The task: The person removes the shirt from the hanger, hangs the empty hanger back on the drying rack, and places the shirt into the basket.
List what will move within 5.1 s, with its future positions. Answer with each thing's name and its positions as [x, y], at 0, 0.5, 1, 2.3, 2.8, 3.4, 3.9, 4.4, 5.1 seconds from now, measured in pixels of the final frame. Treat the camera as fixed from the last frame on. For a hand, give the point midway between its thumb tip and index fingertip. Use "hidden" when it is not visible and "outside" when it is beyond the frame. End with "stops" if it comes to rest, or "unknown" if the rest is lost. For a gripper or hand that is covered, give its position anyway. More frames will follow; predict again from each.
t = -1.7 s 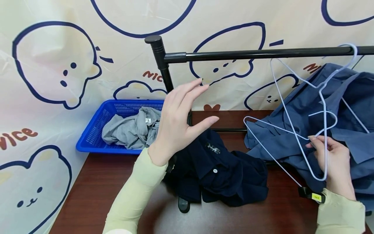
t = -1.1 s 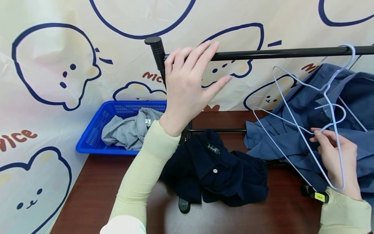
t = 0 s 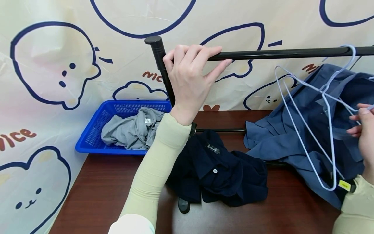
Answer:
light blue wire hanger: [330, 116] hidden hidden hidden [339, 112] stops

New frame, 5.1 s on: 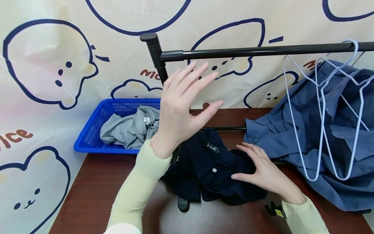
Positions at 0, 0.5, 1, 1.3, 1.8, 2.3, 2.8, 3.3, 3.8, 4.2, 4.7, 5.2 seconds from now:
dark navy shirt: [216, 168] [216, 168] [214, 168] [212, 169] [207, 167] [204, 168] [203, 168] [198, 163] [171, 150] [136, 122] [133, 118] [135, 123]
left hand: [215, 90] [210, 129] [203, 155] [201, 165] [197, 166] [195, 167] [191, 160] [191, 154] [164, 140] [126, 114] [121, 110] [126, 119]
right hand: [231, 160] [235, 169] [229, 168] [227, 165] [217, 158] [208, 160] [212, 158] [203, 153] [176, 147] [151, 124] [143, 121] [144, 126]

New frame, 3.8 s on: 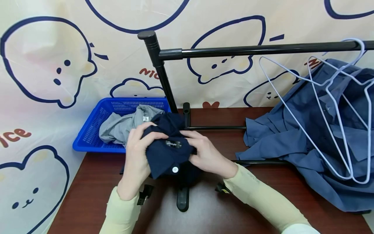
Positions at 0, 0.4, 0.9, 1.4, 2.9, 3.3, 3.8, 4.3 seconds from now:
dark navy shirt: [169, 150] [134, 121] [132, 116] [135, 122] [132, 123] [133, 122] [134, 123] [119, 124]
left hand: [163, 139] [124, 113] [120, 109] [124, 118] [127, 122] [130, 125] [129, 122] [122, 115]
right hand: [175, 147] [149, 124] [142, 120] [143, 125] [139, 129] [143, 130] [143, 132] [145, 136]

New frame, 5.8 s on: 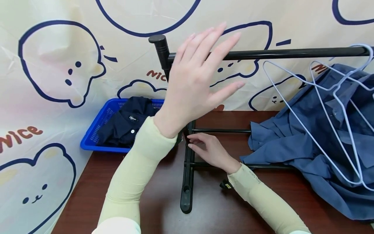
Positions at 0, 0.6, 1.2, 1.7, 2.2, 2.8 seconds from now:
left hand: [236, 59] [246, 60] [244, 53] stops
right hand: [185, 142] [200, 136] [225, 131] [251, 128] [274, 128] [304, 132]

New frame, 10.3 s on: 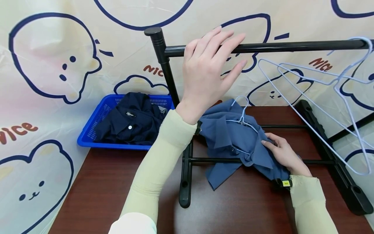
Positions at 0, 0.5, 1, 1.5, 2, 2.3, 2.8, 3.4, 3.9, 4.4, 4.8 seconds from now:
slate blue collared shirt: [240, 142] [243, 146] [249, 142] [243, 144] [215, 143] [207, 148] [207, 154] [208, 158] [208, 158] [213, 159] [215, 157]
light blue wire hanger: [241, 133] [241, 130] [256, 127] [253, 130] [223, 125] [210, 128] [207, 135] [207, 140] [209, 141] [213, 137] [215, 133]
left hand: [241, 47] [219, 96] [219, 117] [215, 122] [180, 117] [171, 121] [175, 131] [177, 139] [176, 138] [177, 138] [172, 140]
right hand: [257, 138] [259, 136] [278, 137] [277, 140] [250, 132] [236, 133] [228, 139] [228, 142] [239, 141] [258, 141] [259, 137]

